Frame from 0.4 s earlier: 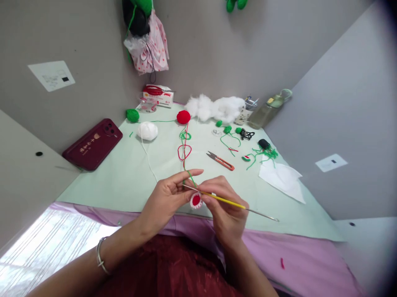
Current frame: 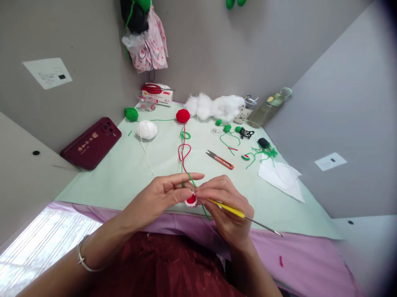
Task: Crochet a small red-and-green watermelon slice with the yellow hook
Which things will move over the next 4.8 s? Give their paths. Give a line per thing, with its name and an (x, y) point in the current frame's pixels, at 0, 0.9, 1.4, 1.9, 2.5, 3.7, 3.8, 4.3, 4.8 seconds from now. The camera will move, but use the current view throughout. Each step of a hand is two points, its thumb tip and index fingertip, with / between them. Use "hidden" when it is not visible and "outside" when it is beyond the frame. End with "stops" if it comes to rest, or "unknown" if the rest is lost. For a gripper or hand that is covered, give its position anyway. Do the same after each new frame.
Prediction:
yellow crochet hook: (231, 210) (238, 186) (236, 188) (234, 188) (229, 190) (227, 226) (219, 228) (233, 188) (229, 186)
crocheted watermelon piece: (191, 199) (189, 194) (191, 192) (192, 194) (195, 192) (194, 192) (196, 196) (207, 192) (206, 201)
green yarn strand: (191, 179) (186, 177) (187, 175) (187, 176) (187, 176) (186, 177) (189, 179) (196, 172) (194, 178)
left hand: (195, 189)/(204, 176) (197, 184)/(198, 170) (198, 182)/(198, 168) (200, 187)/(198, 168) (200, 187)/(196, 170) (202, 195)/(197, 171) (202, 194)/(198, 171) (202, 193)/(204, 165) (196, 187)/(202, 182)
right hand: (201, 197)/(194, 194) (221, 183)/(211, 186) (214, 183)/(204, 184) (213, 183)/(204, 184) (208, 184)/(202, 184) (202, 201)/(194, 195) (202, 197)/(195, 193) (215, 185)/(207, 186) (215, 189)/(206, 195)

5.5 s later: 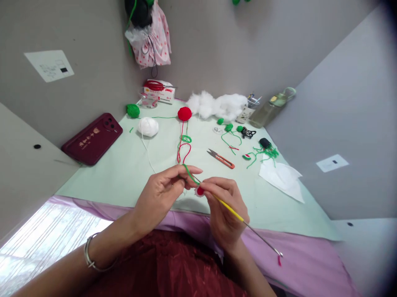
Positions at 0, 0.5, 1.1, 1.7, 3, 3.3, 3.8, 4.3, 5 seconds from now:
yellow crochet hook: (230, 210) (225, 213) (245, 204) (236, 201) (238, 197) (242, 188) (242, 221) (235, 217) (228, 232)
left hand: (187, 179)/(200, 173) (206, 187)/(198, 168) (200, 187)/(199, 168) (201, 186)/(199, 163) (203, 194)/(205, 174) (200, 191)/(203, 175) (198, 188)/(201, 170) (202, 187)/(202, 167) (205, 191)/(201, 172)
right hand: (206, 190)/(199, 185) (203, 191)/(199, 184) (221, 194)/(213, 191) (210, 190)/(203, 186) (213, 189)/(206, 187) (226, 186)/(214, 189) (213, 204)/(203, 197) (209, 199)/(202, 192) (205, 199)/(203, 195)

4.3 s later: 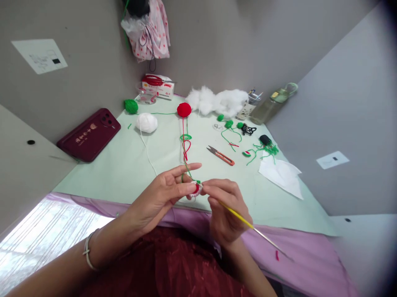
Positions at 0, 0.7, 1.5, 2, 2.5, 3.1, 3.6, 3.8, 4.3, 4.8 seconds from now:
yellow crochet hook: (236, 214) (228, 229) (236, 198) (240, 187) (240, 222) (222, 225) (249, 194) (237, 194) (237, 196) (232, 190)
crocheted watermelon piece: (196, 189) (202, 189) (201, 192) (209, 202) (194, 194) (196, 186) (193, 189) (199, 190) (188, 183) (194, 190)
green yarn strand: (189, 172) (194, 174) (193, 172) (196, 179) (188, 176) (190, 170) (189, 173) (192, 172) (187, 169) (189, 173)
left hand: (202, 184)/(202, 164) (205, 188)/(201, 169) (199, 182)/(203, 167) (201, 189)/(210, 175) (195, 180)/(199, 176) (199, 185)/(199, 165) (197, 180)/(200, 166) (200, 183)/(204, 168) (199, 179)/(201, 169) (198, 184)/(202, 169)
right hand: (209, 196)/(203, 189) (205, 196)/(203, 192) (214, 192)/(207, 190) (226, 189)/(215, 194) (211, 202)/(199, 198) (201, 198)/(195, 187) (225, 188)/(215, 187) (214, 184)/(205, 184) (211, 185)/(204, 181) (210, 184)/(204, 183)

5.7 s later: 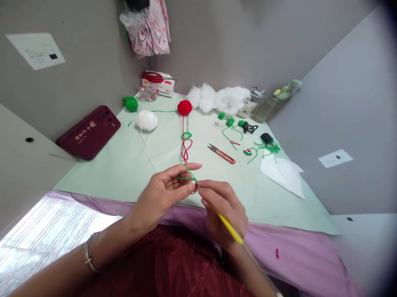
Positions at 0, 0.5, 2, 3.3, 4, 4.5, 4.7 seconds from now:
yellow crochet hook: (230, 228) (239, 223) (227, 231) (236, 183) (234, 177) (247, 199) (235, 222)
crocheted watermelon piece: (194, 189) (193, 195) (194, 189) (186, 180) (195, 186) stops
left hand: (200, 184)/(201, 167) (193, 171)/(203, 166) (197, 183)/(201, 163) (195, 177)/(199, 165) (197, 182)/(199, 165) stops
right hand: (205, 198)/(194, 192) (207, 203)/(196, 197) (205, 199)/(193, 192) (209, 179)/(201, 176) (218, 175)/(210, 179) (219, 190)/(207, 189) (206, 198)/(197, 191)

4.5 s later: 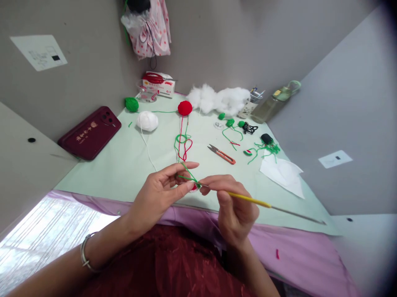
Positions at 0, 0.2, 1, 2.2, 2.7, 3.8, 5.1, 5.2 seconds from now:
yellow crochet hook: (247, 199) (235, 222) (236, 222) (228, 227) (219, 229) (204, 219) (247, 203) (245, 207)
crocheted watermelon piece: (195, 186) (195, 186) (188, 198) (193, 189) stops
left hand: (199, 183)/(199, 166) (199, 182)/(198, 164) (200, 172)/(207, 173) (193, 184)/(199, 170) (196, 185)/(197, 166) (199, 181)/(199, 163) (197, 184)/(200, 169) (197, 183)/(199, 169)
right hand: (219, 190)/(208, 189) (206, 198)/(197, 191) (205, 206)/(193, 202) (204, 198)/(193, 191) (202, 198)/(192, 189) (199, 189)/(191, 183) (218, 193)/(206, 190) (214, 195)/(203, 191)

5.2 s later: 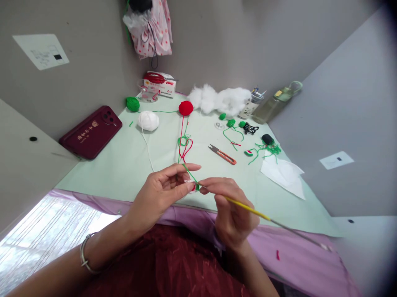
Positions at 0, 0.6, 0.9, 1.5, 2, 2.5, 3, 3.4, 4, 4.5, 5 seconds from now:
yellow crochet hook: (246, 208) (248, 193) (245, 208) (225, 235) (244, 224) (211, 230) (211, 228) (213, 228) (232, 211) (239, 183) (243, 189)
crocheted watermelon piece: (194, 187) (204, 194) (198, 193) (195, 187) (195, 185) (197, 184) (195, 184) (199, 183) (198, 183) (193, 184) (199, 189)
green yarn strand: (189, 172) (199, 174) (191, 173) (188, 171) (188, 168) (189, 170) (187, 168) (189, 172) (190, 168) (186, 168) (191, 171)
left hand: (198, 183)/(200, 169) (193, 168)/(210, 169) (192, 178)/(203, 173) (195, 184)/(199, 168) (198, 181)/(197, 164) (197, 180)/(198, 165) (195, 176)/(197, 160) (198, 181)/(199, 167) (202, 182)/(201, 162) (194, 178)/(198, 164) (197, 183)/(204, 168)
right hand: (215, 196)/(204, 191) (225, 189)/(212, 191) (215, 196)/(203, 195) (205, 200)/(193, 192) (213, 197)/(206, 191) (202, 198)/(193, 190) (200, 200)/(191, 190) (202, 197)/(197, 190) (208, 188)/(201, 186) (224, 181)/(214, 183) (223, 184)/(213, 185)

